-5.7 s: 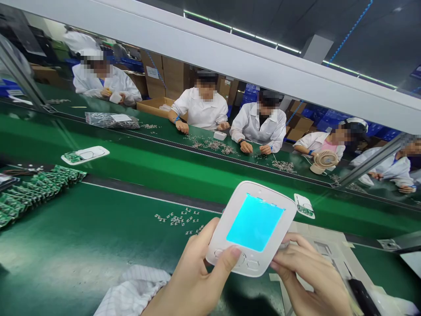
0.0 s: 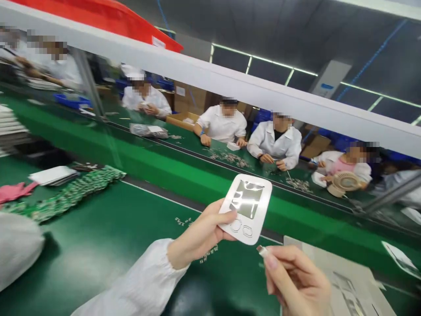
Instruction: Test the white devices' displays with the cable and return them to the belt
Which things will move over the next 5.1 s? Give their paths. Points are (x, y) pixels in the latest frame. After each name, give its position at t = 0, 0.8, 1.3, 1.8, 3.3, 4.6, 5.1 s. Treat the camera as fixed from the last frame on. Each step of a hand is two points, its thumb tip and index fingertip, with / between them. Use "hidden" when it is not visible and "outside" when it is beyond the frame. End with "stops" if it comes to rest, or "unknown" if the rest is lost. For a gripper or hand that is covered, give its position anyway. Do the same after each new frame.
white USB cable: (264, 253) (262, 244) (265, 245) (276, 261) (272, 260) (269, 265) (265, 264)
left hand: (240, 211)/(244, 203) (237, 215)/(241, 204) (242, 222)/(241, 207) (247, 234)/(248, 215) (243, 228)/(244, 209) (242, 230)/(244, 209) (241, 228)/(247, 213)
right hand: (267, 249)/(264, 254) (262, 240)/(261, 252) (266, 241)/(264, 255) (275, 259)/(270, 267) (271, 261)/(267, 261) (267, 268)/(260, 257) (266, 268)/(254, 249)

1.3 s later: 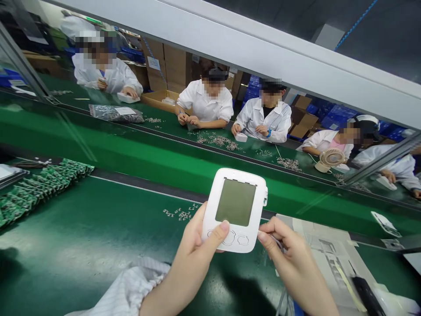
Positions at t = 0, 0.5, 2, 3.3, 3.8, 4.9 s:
white display device: (234, 210) (242, 224) (238, 224) (237, 227) (234, 226) (204, 162)
white USB cable: (259, 235) (271, 253) (268, 254) (264, 260) (260, 260) (279, 279)
left hand: (232, 218)/(231, 197) (238, 231)/(239, 207) (233, 226)/(234, 201) (233, 229)/(235, 200) (231, 227)/(238, 206) (202, 174)/(198, 168)
right hand: (260, 232)/(257, 246) (270, 251)/(265, 260) (266, 255)/(262, 256) (261, 263)/(254, 253) (260, 263)/(247, 247) (294, 296)/(274, 282)

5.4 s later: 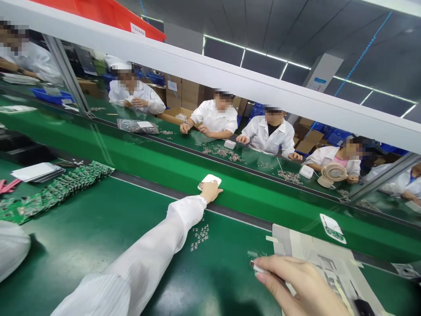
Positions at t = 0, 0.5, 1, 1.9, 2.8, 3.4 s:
white USB cable: (234, 249) (216, 240) (183, 252) (182, 264) (184, 267) (184, 268)
left hand: (220, 189)/(215, 184) (264, 266)/(270, 254) (261, 278)/(267, 273) (260, 282)/(271, 277) (261, 277)/(268, 272) (261, 278)/(268, 272)

